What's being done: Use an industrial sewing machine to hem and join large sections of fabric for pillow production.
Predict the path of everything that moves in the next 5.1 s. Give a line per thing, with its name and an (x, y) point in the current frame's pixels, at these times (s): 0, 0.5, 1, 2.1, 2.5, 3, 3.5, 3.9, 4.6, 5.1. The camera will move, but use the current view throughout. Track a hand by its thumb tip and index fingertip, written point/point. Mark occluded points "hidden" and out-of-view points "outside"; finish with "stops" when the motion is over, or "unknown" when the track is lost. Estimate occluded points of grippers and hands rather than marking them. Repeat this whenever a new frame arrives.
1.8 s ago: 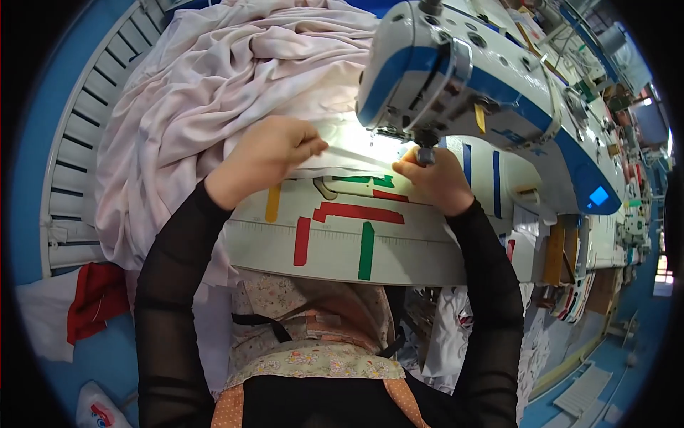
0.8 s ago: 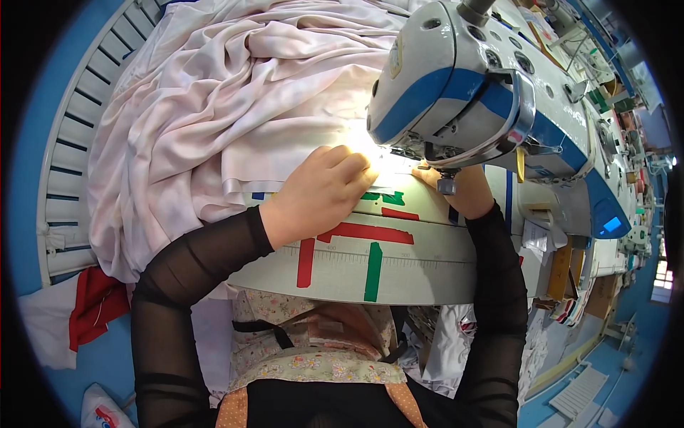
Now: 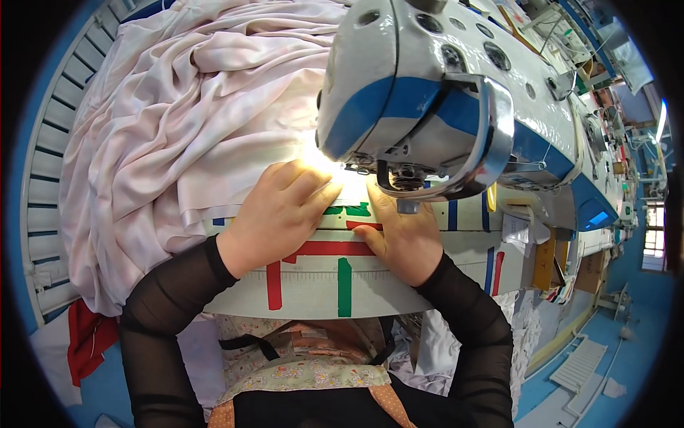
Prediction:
large pale pink fabric: (203, 128) (202, 133) (190, 132) (192, 133) (185, 137) (188, 145) (155, 188) (132, 279) (235, 228) (213, 223)
left hand: (315, 211)/(337, 186) (315, 212)/(336, 185) (318, 211)/(340, 183) (316, 192)/(331, 174) (320, 188)/(333, 169) (299, 185)/(307, 165) (164, 243)/(167, 229) (244, 284)/(248, 263) (201, 292)/(187, 261) (244, 267)/(236, 209)
right hand: (363, 230)/(375, 181) (363, 228)/(377, 180) (365, 230)/(359, 186) (389, 175)/(386, 157) (379, 174)/(392, 159) (382, 176)/(393, 162) (424, 217)/(420, 198) (263, 345)/(260, 294) (369, 335)/(376, 326) (345, 339)/(343, 329)

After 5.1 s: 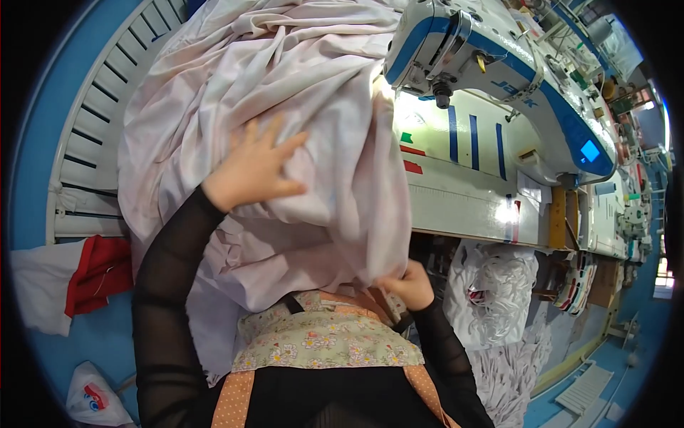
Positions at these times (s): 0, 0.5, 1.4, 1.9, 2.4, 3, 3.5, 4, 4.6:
large pale pink fabric: (278, 144) (273, 175) (273, 186) (268, 181) (267, 156) (265, 126) (275, 117) (291, 106) (284, 101)
left hand: (296, 187)/(301, 134) (217, 174)/(230, 144) (358, 338)/(355, 332) (364, 360)/(362, 354) (316, 312)/(327, 294) (360, 160)/(368, 153) (341, 145)/(355, 136) (348, 86)/(362, 81) (353, 41)/(360, 36)
right hand: (376, 279)/(375, 270) (370, 299)/(370, 276) (372, 311)/(393, 282) (370, 325)/(365, 307) (371, 299)/(364, 294) (375, 285)/(366, 278) (378, 274)/(369, 266) (379, 250)/(374, 239) (390, 182)/(380, 171)

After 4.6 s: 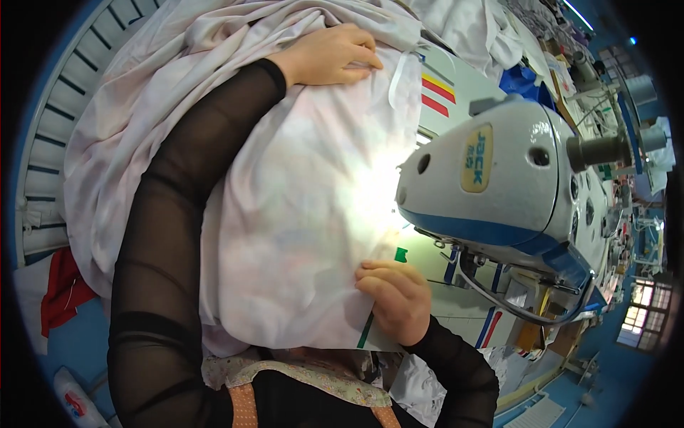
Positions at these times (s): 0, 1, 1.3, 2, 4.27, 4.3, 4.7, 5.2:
large pale pink fabric: (256, 160) (110, 319) (118, 327) (121, 388) (103, 355) (100, 355) (137, 395) (144, 375)
left hand: (366, 72)/(376, 67) (215, 365)/(189, 365) (224, 343)/(196, 342) (180, 346)/(179, 342) (153, 343)/(147, 332) (143, 356)/(134, 345) outside (144, 427)/(141, 427)
right hand: (372, 292)/(363, 286) (131, 341)/(123, 314) (144, 414)/(124, 381) unknown

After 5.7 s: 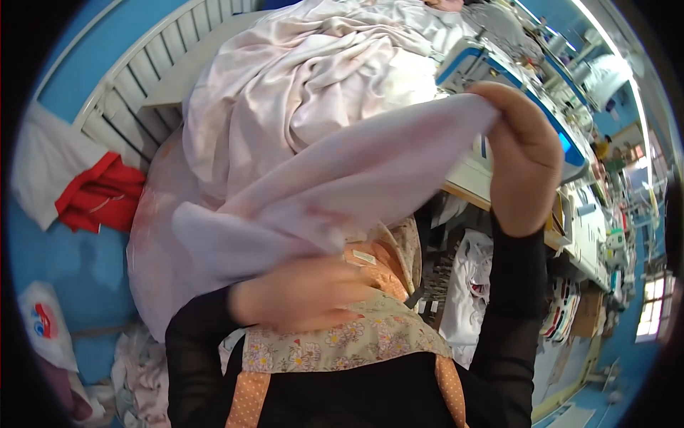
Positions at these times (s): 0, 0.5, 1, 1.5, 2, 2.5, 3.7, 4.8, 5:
large pale pink fabric: (315, 128) (331, 116) (340, 103) (339, 99) (344, 94) (362, 95) (366, 115) (314, 134) (313, 135)
left hand: (329, 306)/(336, 284) (331, 139)/(329, 123) (277, 77)/(271, 77) (409, 163)/(429, 158) (412, 151)/(430, 145) (419, 101)/(424, 97) (392, 90)/(403, 72) (310, 221)/(309, 215) (311, 221)/(309, 217)
right hand: (479, 142)/(461, 126) (388, 258)/(380, 257) (388, 255)/(382, 252) (388, 248)/(384, 240) (401, 236)/(394, 222) (408, 215)/(408, 207) (438, 194)/(437, 187) (354, 193)/(349, 198) (347, 197)/(341, 202)

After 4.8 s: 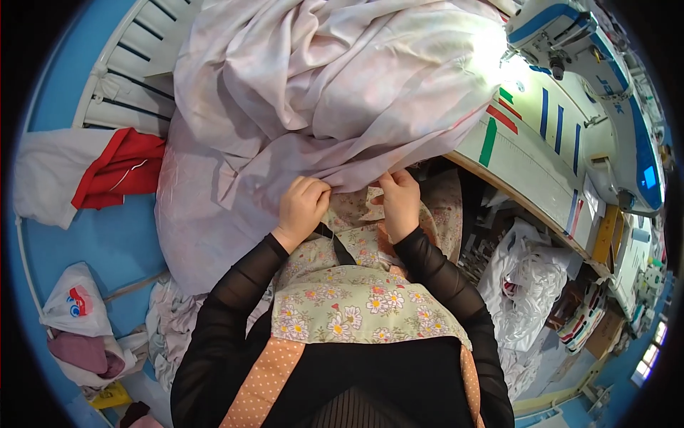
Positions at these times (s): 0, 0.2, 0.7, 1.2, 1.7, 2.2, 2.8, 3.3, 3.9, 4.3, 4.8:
large pale pink fabric: (331, 91) (331, 92) (321, 87) (271, 98) (258, 81) (285, 70) (298, 65) (209, 129) (210, 171) (188, 198) (170, 206)
left hand: (328, 195)/(326, 189) (329, 196)/(326, 191) (302, 193)/(302, 192) (282, 222)/(276, 212) (215, 184)/(214, 178) (255, 185)/(258, 183) (314, 178)/(311, 173) (99, 320)/(101, 321) (149, 318)/(148, 319) (175, 309)/(171, 312) (167, 322)/(156, 291)
right hand: (380, 167)/(375, 171) (372, 171)/(366, 174) (347, 182)/(347, 179) (319, 157)/(308, 151) outside outside outside (292, 150)/(281, 145) (315, 175)/(309, 174) (312, 117)/(305, 111) unknown

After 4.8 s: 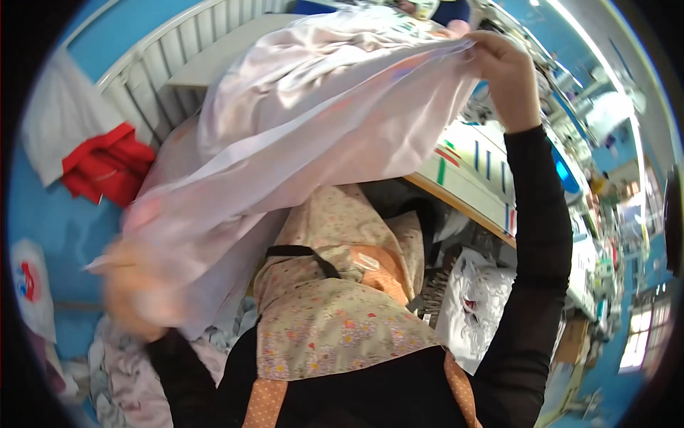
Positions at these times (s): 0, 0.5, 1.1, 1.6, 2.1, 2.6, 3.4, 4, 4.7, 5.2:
large pale pink fabric: (321, 118) (352, 125) (361, 114) (367, 109) (375, 103) (374, 105) (380, 99) (389, 69) (327, 110) (339, 130)
left hand: (177, 289)/(175, 249) (295, 262)/(311, 238) (317, 93)/(318, 91) (324, 63)/(324, 60) (343, 94)/(347, 91) (335, 62)/(337, 58) (371, 90)/(371, 89) outside (190, 293)/(187, 280) (239, 357)/(246, 356)
right hand: (473, 52)/(461, 42) (403, 258)/(400, 253) (397, 257)/(392, 257) (407, 241)/(403, 233) (415, 229)/(417, 216) (426, 197)/(426, 183) (433, 174)/(435, 167) (439, 148)/(437, 146) (375, 183)/(379, 173) (378, 226)/(361, 210)

